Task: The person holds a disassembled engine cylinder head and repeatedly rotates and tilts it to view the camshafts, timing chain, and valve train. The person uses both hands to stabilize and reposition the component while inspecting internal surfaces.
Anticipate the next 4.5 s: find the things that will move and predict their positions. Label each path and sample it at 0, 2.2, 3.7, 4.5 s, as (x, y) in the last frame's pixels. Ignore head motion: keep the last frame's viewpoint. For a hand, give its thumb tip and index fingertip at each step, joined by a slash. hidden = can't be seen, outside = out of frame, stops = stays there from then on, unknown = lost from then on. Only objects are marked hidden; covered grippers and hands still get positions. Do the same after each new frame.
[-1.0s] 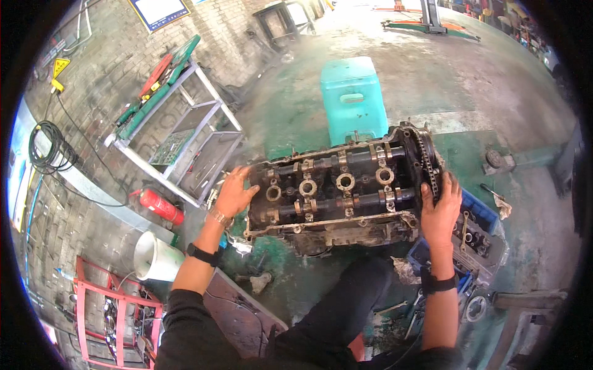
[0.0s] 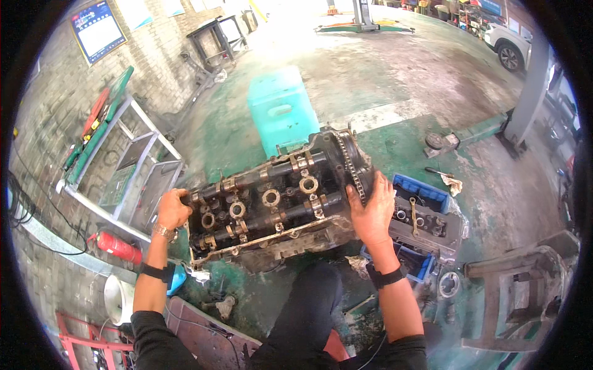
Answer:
engine cylinder head assembly: (273, 203) (274, 207) (294, 206) (295, 207)
dark front camshaft bearing cap: (335, 171) (335, 171) (339, 187) (336, 184)
left hand: (189, 209)/(188, 195) (185, 207)/(185, 196) (337, 168)/(315, 184) (315, 167)/(330, 153)
right hand: (351, 187)/(376, 171) (369, 183)/(378, 169) (345, 222)/(357, 218) (343, 217)/(351, 218)

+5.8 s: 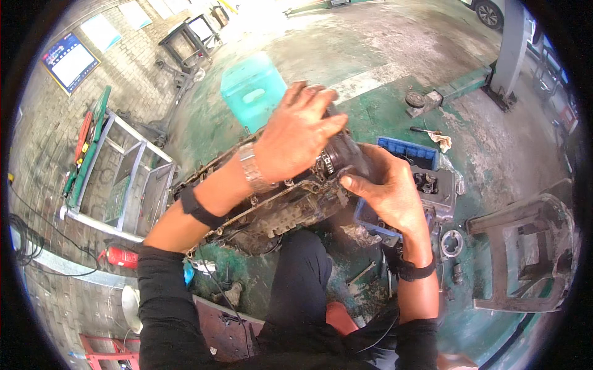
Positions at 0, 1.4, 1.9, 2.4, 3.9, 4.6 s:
engine cylinder head assembly: (264, 190) (237, 172) (224, 170) (223, 171) (264, 184) (250, 184)
dark front camshaft bearing cap: (352, 155) (360, 264) (355, 269) (349, 268) hidden hidden
left hand: (322, 132)/(340, 110) (168, 216)/(163, 211) (161, 220)/(157, 214) (163, 225)/(156, 216) (189, 221)/(186, 216) (210, 239)/(195, 223)
right hand: (344, 178)/(354, 148) (354, 273)/(363, 275) (344, 278)/(353, 282) (340, 280)/(346, 279) (378, 157)/(384, 150) (321, 144)/(334, 124)

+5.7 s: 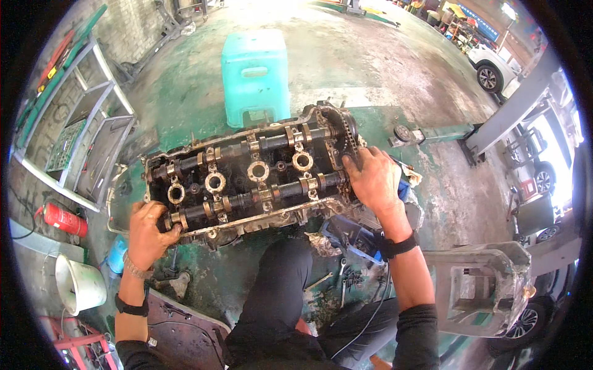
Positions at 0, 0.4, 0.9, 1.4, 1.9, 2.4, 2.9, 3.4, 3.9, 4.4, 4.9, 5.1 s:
engine cylinder head assembly: (250, 176) (246, 180) (247, 180) (247, 180) (248, 180) (248, 181) (250, 179) (251, 179) (261, 174) (261, 191) (256, 184) (258, 183)
camshaft with sprocket: (246, 149) (246, 149) (243, 149) (243, 148) (243, 143) (245, 149) (244, 149) (246, 149) (253, 145) (245, 180) (256, 198) (259, 202)
left hand: (175, 227)/(163, 213) (177, 226)/(165, 211) (160, 190)/(158, 164) (158, 183)/(163, 165) (149, 176)/(152, 161) (158, 188)/(159, 168) (158, 188)/(158, 165) (158, 189)/(158, 163) (144, 194)/(148, 169) (140, 218)/(142, 188) (148, 232)/(151, 205) (148, 236)/(153, 208)
right hand: (349, 160)/(360, 158) (352, 158)/(363, 146) (353, 157)/(365, 146) (352, 157)/(363, 146) (350, 158)/(362, 147) (350, 160)/(361, 148) (351, 160)/(359, 142) (349, 160)/(359, 147) (340, 175)/(348, 153) (342, 194)/(348, 169) (333, 156)/(350, 133) (342, 156)/(351, 133)

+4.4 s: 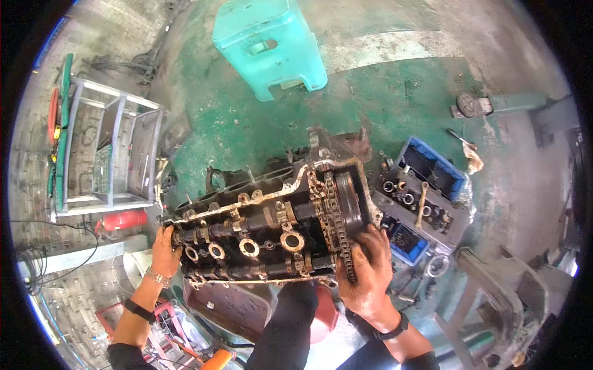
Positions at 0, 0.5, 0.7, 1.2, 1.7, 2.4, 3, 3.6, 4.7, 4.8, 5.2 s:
camshaft with sprocket: (252, 223) (254, 232) (255, 236) (255, 235) stops
left hand: (177, 248)/(170, 226) (185, 260)/(182, 238) (186, 265)/(184, 241) (185, 262)/(184, 243) (172, 257)/(177, 240) (173, 255)/(178, 241) (177, 256)/(180, 239) (178, 257)/(180, 241) (206, 290)/(198, 270) stops
right hand: (342, 263)/(351, 244) (338, 219)/(367, 183) (351, 216)/(369, 183) (347, 218)/(352, 186) (327, 234)/(327, 191) (334, 234)/(337, 189) (345, 225)/(349, 187) (345, 223)/(350, 188) (365, 276)/(393, 248) (367, 276)/(394, 246) (366, 269)/(391, 241)

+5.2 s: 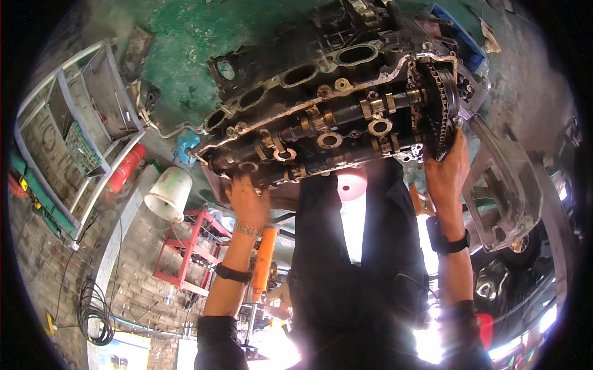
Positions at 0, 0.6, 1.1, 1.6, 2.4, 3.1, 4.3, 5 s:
left hand: (264, 190)/(246, 174) (264, 193)/(247, 175) (263, 193)/(246, 177) (264, 195)/(248, 179) (262, 196)/(243, 178) (261, 196)/(244, 182) (227, 171)/(208, 156) (224, 180)/(214, 162)
right hand: (431, 145)/(453, 122) (432, 144)/(449, 126) (432, 145)/(451, 128) (432, 142)/(451, 127) (430, 144)/(450, 127) (428, 149)/(455, 128) (431, 104)/(454, 78) (433, 110)/(450, 81)

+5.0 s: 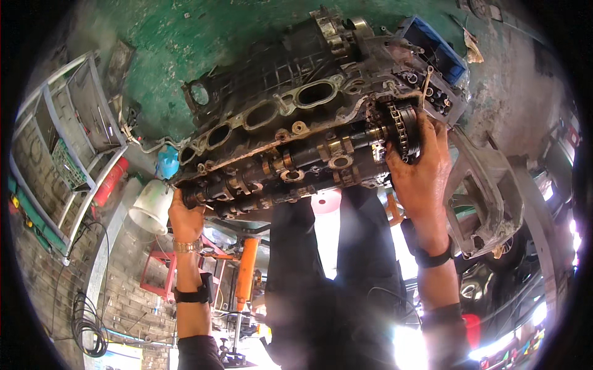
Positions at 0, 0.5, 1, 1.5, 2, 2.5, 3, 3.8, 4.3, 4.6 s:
camshaft with sprocket: (287, 160) (289, 167) (290, 161) (291, 151) (291, 151) (278, 144) (274, 145) (267, 148) (246, 152) (237, 153)
left hand: (201, 204)/(191, 186) (197, 217)/(189, 202) (198, 206)/(191, 190) (195, 198)/(189, 186) (194, 201)/(188, 182) (193, 201)/(186, 181) (192, 207)/(183, 179) (192, 202)/(184, 182) (187, 197)/(182, 183) (168, 179)/(179, 184)
right hand: (396, 142)/(417, 111) (398, 143)/(417, 117) (396, 144)/(417, 114) (399, 147)/(416, 112) (398, 157)/(421, 126) (374, 202)/(374, 195) (315, 194)/(316, 183) (319, 181)/(321, 171) (312, 184)/(316, 178) (312, 181)/(314, 172)

